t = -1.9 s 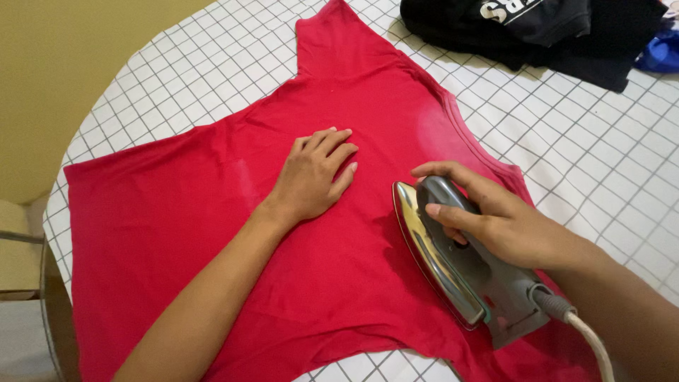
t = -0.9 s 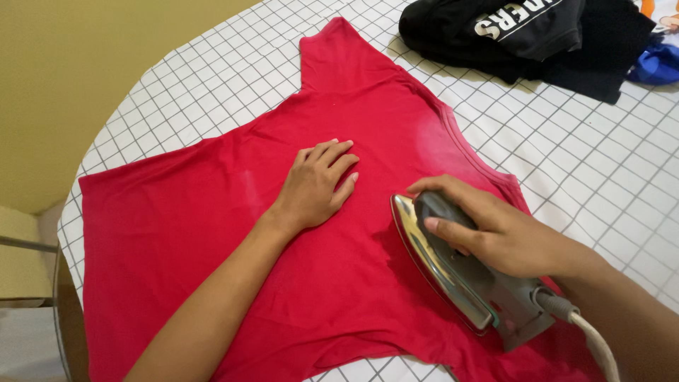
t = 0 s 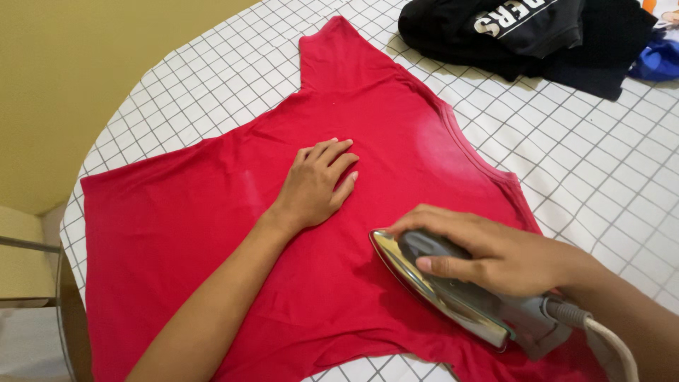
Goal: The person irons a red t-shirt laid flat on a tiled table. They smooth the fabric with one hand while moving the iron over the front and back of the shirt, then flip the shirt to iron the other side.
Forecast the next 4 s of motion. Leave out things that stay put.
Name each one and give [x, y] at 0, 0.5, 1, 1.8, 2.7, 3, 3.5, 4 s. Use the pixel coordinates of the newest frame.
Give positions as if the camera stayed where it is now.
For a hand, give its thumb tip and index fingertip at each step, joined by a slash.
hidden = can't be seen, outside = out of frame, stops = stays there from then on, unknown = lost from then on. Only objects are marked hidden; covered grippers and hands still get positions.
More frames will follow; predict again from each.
gray corded clothes iron: [467, 292] [465, 287] [465, 272] [460, 284] [458, 289] [455, 284] [452, 278] [449, 285]
left hand: [353, 177]/[353, 158] [353, 176]/[352, 157] [353, 176]/[352, 158] [350, 176]/[350, 159] [337, 165]/[327, 146] stops
right hand: [416, 262]/[388, 238] [422, 254]/[389, 229] [422, 226]/[403, 199] [414, 254]/[384, 229] [411, 264]/[384, 232] [414, 262]/[392, 229] [407, 245]/[386, 210] [405, 257]/[384, 218]

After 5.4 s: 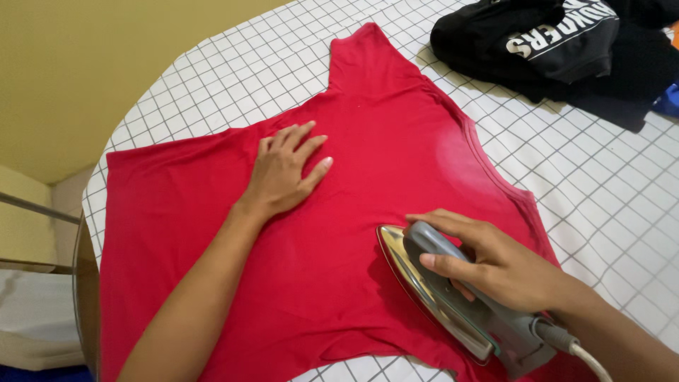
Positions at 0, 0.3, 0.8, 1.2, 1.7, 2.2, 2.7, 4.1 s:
gray corded clothes iron: [460, 297] [459, 309] [458, 295] [442, 275] [446, 269] [449, 281] [451, 284] [428, 237]
right hand: [422, 260]/[408, 227] [420, 283]/[403, 247] [411, 257]/[400, 223] [401, 225]/[396, 198] [416, 217]/[407, 190] [413, 233]/[406, 208] [414, 237]/[399, 211] [386, 201]/[381, 167]

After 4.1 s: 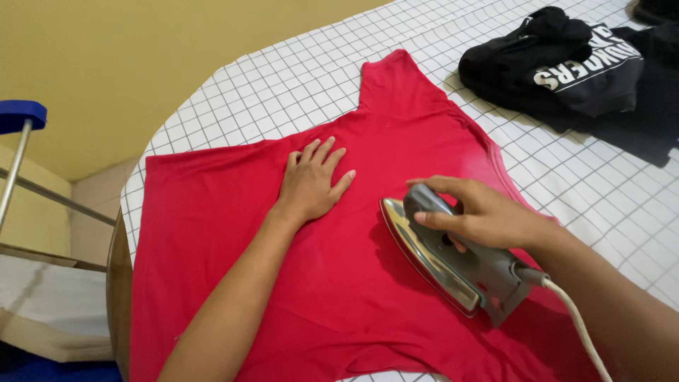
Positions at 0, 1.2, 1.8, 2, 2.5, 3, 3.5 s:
gray corded clothes iron: [452, 255] [428, 210] [411, 187] [409, 188] [409, 168] [401, 165] [414, 170]
right hand: [413, 217]/[406, 185] [394, 167]/[394, 165] [378, 143]/[379, 140] [373, 143]/[375, 146] [382, 118]/[401, 113] [378, 125]/[378, 104] [390, 134]/[389, 107]

